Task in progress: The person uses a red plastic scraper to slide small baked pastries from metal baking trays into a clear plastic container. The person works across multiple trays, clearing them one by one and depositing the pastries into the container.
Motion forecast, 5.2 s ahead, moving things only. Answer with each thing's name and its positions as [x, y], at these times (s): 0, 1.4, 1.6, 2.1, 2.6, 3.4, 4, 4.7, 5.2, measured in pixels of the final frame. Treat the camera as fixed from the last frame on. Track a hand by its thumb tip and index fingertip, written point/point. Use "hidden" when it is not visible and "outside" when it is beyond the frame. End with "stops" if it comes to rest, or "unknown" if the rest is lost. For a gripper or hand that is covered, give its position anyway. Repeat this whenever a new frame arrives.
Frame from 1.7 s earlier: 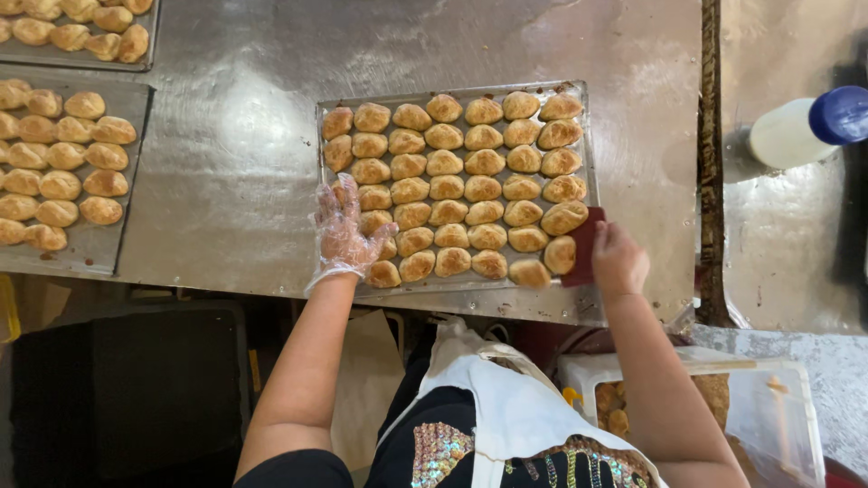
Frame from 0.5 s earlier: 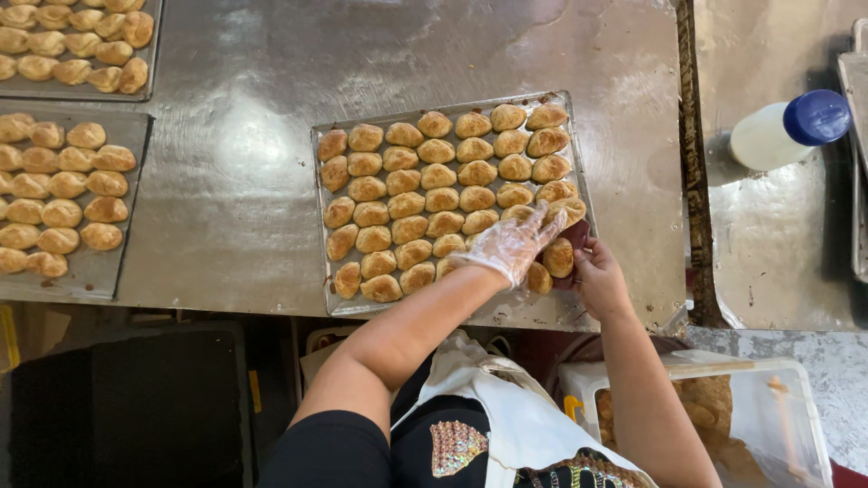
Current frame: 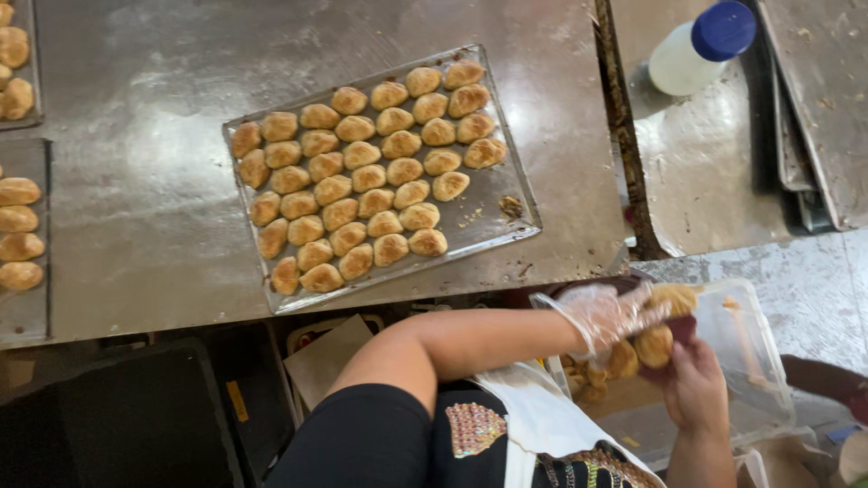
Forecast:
red plastic scraper: [674, 332] [522, 175] [521, 156] [519, 117] [492, 137] [534, 154] [671, 397] [553, 227] [476, 201]
metal baking tray: [382, 179] [388, 204] [389, 201] [384, 204] stops
bunch of golden pastries: [468, 100] [468, 100] [468, 100] [468, 100] [454, 122] [495, 98] [702, 382] hidden hidden
bunch of golden pastries: [456, 150] [456, 150] [456, 150] [456, 150] [456, 150] [456, 150] [456, 150] [456, 150] [454, 188]
left hand: [597, 366]/[665, 302] [384, 187]/[364, 96] [383, 186]/[365, 97] [381, 185]/[364, 94] [414, 184]/[399, 84] [499, 193]/[533, 117] [622, 404]/[694, 358] [423, 245]/[395, 169] [443, 190]/[422, 142]
right hand: [675, 344]/[670, 328] [547, 160]/[553, 157] [527, 146]/[533, 142] [532, 102]/[540, 99] [506, 121]/[506, 114] [547, 160]/[542, 141] [690, 409]/[694, 392] [577, 227]/[585, 215] [491, 190]/[489, 179]

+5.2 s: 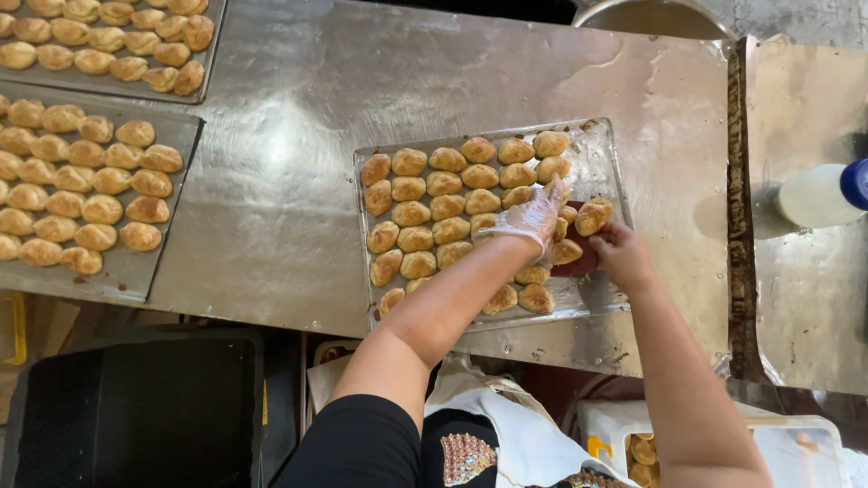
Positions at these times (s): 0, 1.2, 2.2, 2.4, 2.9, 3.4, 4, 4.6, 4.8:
red plastic scraper: [575, 244] outside outside [808, 457] [568, 307] [558, 265] [572, 250] [775, 478] outside
clear plastic container: [712, 455] [712, 455] [748, 481] [742, 474] stops
row of four golden pastries: hidden [527, 268] [527, 268] [527, 268] [527, 268] [545, 261] [560, 251] [761, 466] hidden
left hand: [561, 227]/[551, 178] outside/[697, 449] [639, 431]/[624, 400] [588, 426]/[600, 395] [413, 311]/[373, 253] [521, 334]/[522, 239] [535, 283]/[569, 211] [717, 478]/[783, 439] [696, 474]/[743, 430]
right hand: [595, 237]/[593, 226] outside outside [840, 477]/[838, 474] [587, 307]/[590, 308] [564, 273]/[558, 260] [570, 270]/[565, 243] outside/[770, 465] outside/[770, 486]

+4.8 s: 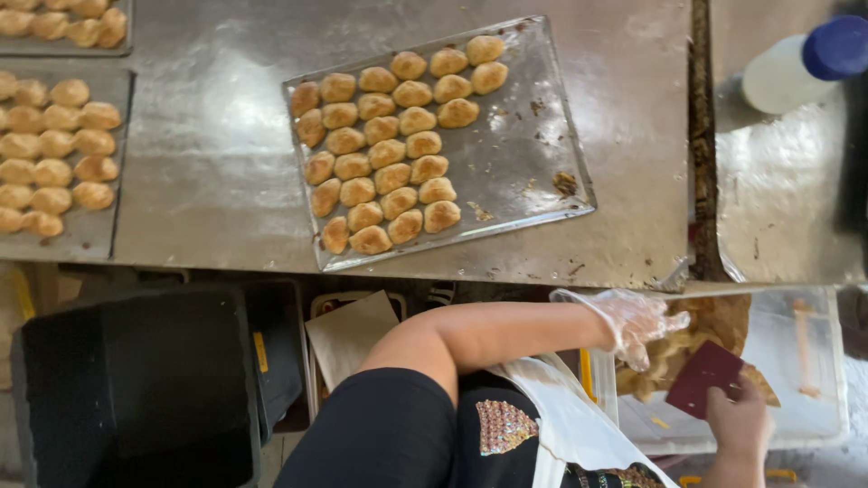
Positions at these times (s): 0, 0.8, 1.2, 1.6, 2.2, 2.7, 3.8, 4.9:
red plastic scraper: [705, 380] [469, 207] [516, 251] [532, 244] [511, 236] [684, 357] [628, 162] [622, 107]
metal baking tray: [438, 142] [415, 153] [472, 180] [503, 188] [491, 168] [491, 168] [528, 183] [529, 161]
row of three golden pastries: [435, 191] [435, 191] [435, 191] [435, 191] [485, 222] [665, 331] hidden hidden
golden oval pastry: [484, 49] [484, 49] [484, 49] [484, 49] [484, 49] [484, 49] [609, 113] [543, 3]
golden oval pastry: [488, 77] [488, 77] [488, 77] [488, 77] [488, 77] [488, 77] [602, 147] [590, 156]
left hand: [637, 363]/[684, 317] [339, 242]/[288, 174] [375, 243]/[339, 165] [416, 268]/[390, 179] [474, 274]/[497, 204] [605, 357]/[680, 299] [498, 210]/[511, 121] [532, 169]/[535, 72]
right hand: [716, 388]/[729, 375] [488, 208]/[492, 196] [536, 255]/[541, 248] [547, 251]/[558, 242] [523, 241]/[523, 230] [691, 360]/[696, 348] [648, 162]/[654, 153] [638, 97]/[649, 83]

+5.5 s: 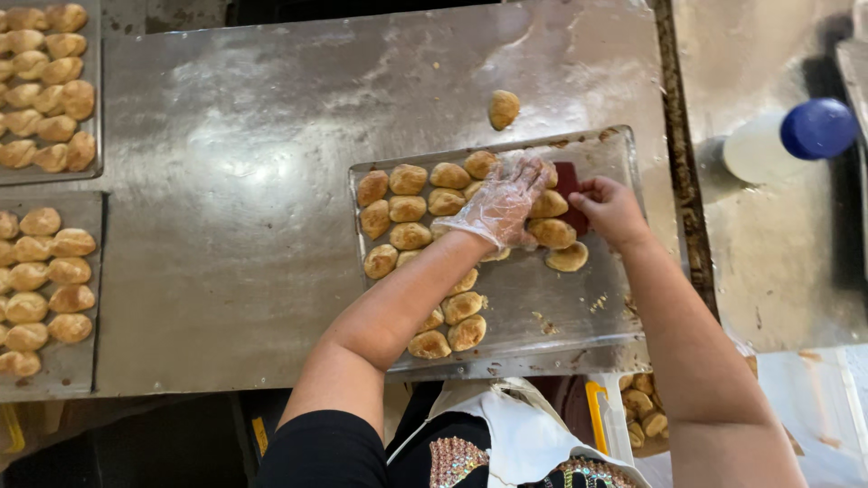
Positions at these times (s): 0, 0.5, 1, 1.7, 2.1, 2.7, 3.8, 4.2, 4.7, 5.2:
red plastic scraper: [564, 199] [752, 364] [775, 351] [574, 259] [585, 281] [695, 399] [524, 204] [493, 230] [591, 278] [704, 433]
metal baking tray: [502, 253] [502, 253] [502, 253] [502, 253] [502, 253] [502, 253] [483, 247] [494, 237] stops
row of three golden pastries: [548, 205] [746, 360] hidden hidden hidden hidden hidden hidden hidden hidden
golden oval pastry: [503, 110] [503, 110] [503, 110] [499, 96] [540, 113] hidden hidden hidden hidden hidden
golden oval pastry: [567, 256] [567, 256] [567, 256] [583, 258] [614, 269] [740, 407] hidden hidden hidden hidden
pair of golden pastries: [479, 208] [479, 208] [479, 208] [479, 208] [479, 208] [479, 208] [479, 208] [470, 207] [601, 247] [721, 411]
golden oval pastry: [483, 243] [483, 243] [483, 243] [483, 243] [483, 243] [483, 243] [483, 243] [483, 243] [513, 256] [540, 268]
left hand: [534, 247]/[552, 168] [680, 380]/[744, 341] [620, 275]/[628, 245] [520, 139]/[515, 92] [534, 129]/[528, 118] [687, 402]/[732, 365] [398, 309]/[347, 238] [435, 295]/[399, 218] [557, 269]/[587, 223] [540, 284]/[539, 244]
right hand: [572, 198]/[573, 194] [764, 365]/[761, 360] [789, 362]/[799, 365] [598, 267]/[595, 261] [610, 290]/[608, 282] [711, 414]/[704, 404] [533, 201]/[540, 191] [507, 221]/[510, 214] [622, 271]/[620, 257] [730, 437]/[737, 440]

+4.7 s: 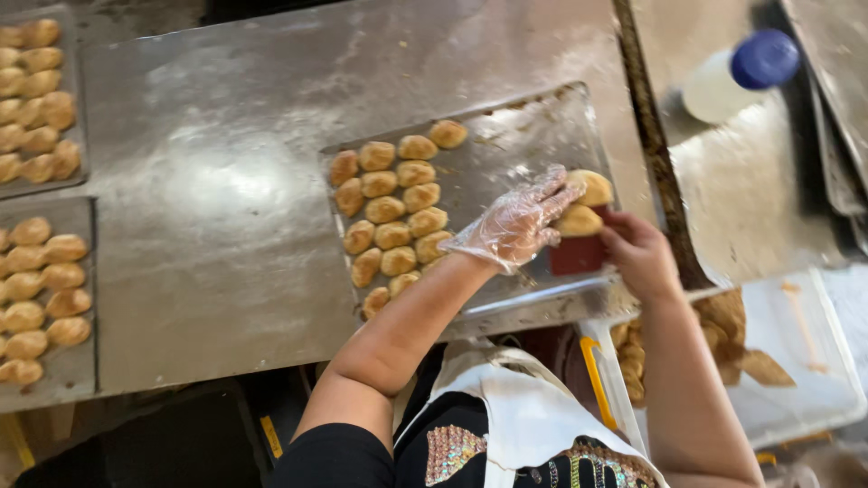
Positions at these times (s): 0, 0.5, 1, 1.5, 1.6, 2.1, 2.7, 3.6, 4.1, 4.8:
red plastic scraper: [579, 244] [702, 388] [738, 371] [585, 204] [553, 167] [487, 126] [458, 106] [447, 183] [446, 173] [519, 196]
metal baking tray: [475, 217] [475, 217] [475, 217] [475, 217] [473, 216] [473, 218] [453, 205] [467, 219] [478, 194] [478, 194]
pair of golden pastries: [582, 203] [710, 361] hidden hidden hidden hidden hidden hidden hidden hidden
golden oval pastry: [492, 221] [520, 235] [681, 328] hidden hidden hidden hidden hidden hidden hidden
bunch of golden pastries: hidden [416, 167] [416, 167] [416, 167] [416, 167] [416, 167] [416, 167] [415, 184] [417, 177] [510, 192]
golden oval pastry: hidden hidden hidden [410, 154] [410, 154] [410, 154] [410, 154] [410, 154] [414, 138] [472, 121]
left hand: [544, 236]/[568, 186] [529, 254]/[525, 214] [670, 371]/[691, 323] [421, 245]/[380, 189] [398, 269]/[346, 206] [401, 298]/[353, 230] [391, 260]/[319, 208] [396, 262]/[326, 198] [392, 210]/[408, 129] [484, 204]/[524, 160]
right hand: [609, 234]/[606, 221] [727, 389]/[734, 391] [755, 379]/[767, 385] [613, 204]/[619, 192] [575, 155]/[578, 145] [494, 106]/[495, 92] [456, 96]/[456, 83] [446, 163]/[444, 151] [456, 171]/[448, 156] [542, 203]/[538, 185]

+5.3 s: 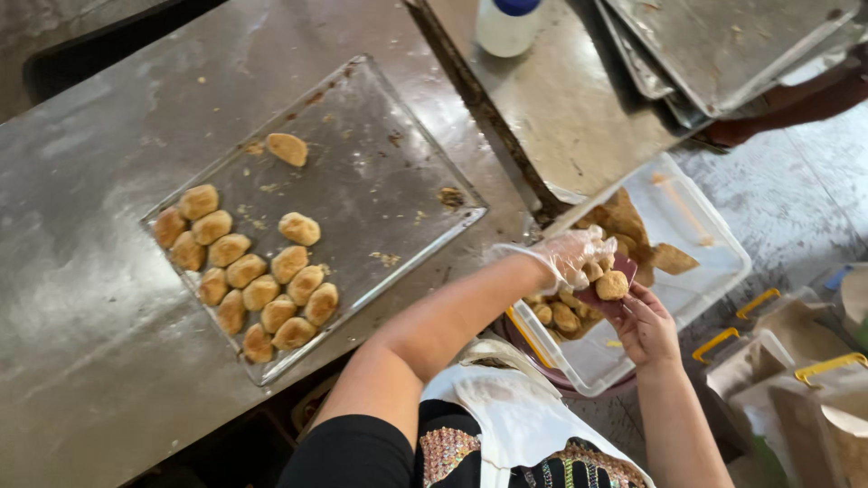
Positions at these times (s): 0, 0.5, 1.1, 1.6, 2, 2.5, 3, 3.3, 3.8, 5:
red plastic scraper: [609, 285] [628, 245] [379, 269] [383, 276] [396, 285] [356, 265] [381, 255] [543, 280] [626, 254] [385, 233]
row of three golden pastries: [305, 283] [305, 283] [305, 283] [305, 283] [305, 283] [312, 284] [323, 272] [517, 279] hidden hidden
golden oval pastry: [286, 149] [286, 149] [286, 149] [286, 149] [286, 149] [286, 149] [286, 149] [286, 149] [286, 149] [359, 220]
golden oval pastry: [298, 229] [298, 229] [298, 229] [298, 229] [298, 229] [298, 229] [298, 229] [298, 229] [298, 229] [369, 253]
left hand: [583, 281]/[608, 254] [483, 279]/[492, 254] [296, 366]/[228, 319] [299, 364]/[227, 319] [300, 365]/[241, 318] [297, 362]/[239, 312] [354, 301]/[318, 229] [465, 317]/[459, 239] [408, 289]/[394, 242] [391, 256]/[351, 192]
right hand: [625, 293]/[619, 278] [638, 263]/[643, 255] [396, 263]/[400, 243] [389, 273]/[396, 256] [404, 281]/[418, 263] [358, 261]/[366, 241] [388, 252]/[387, 242] [557, 281]/[555, 266] [631, 267]/[644, 263] [402, 220]/[400, 207]

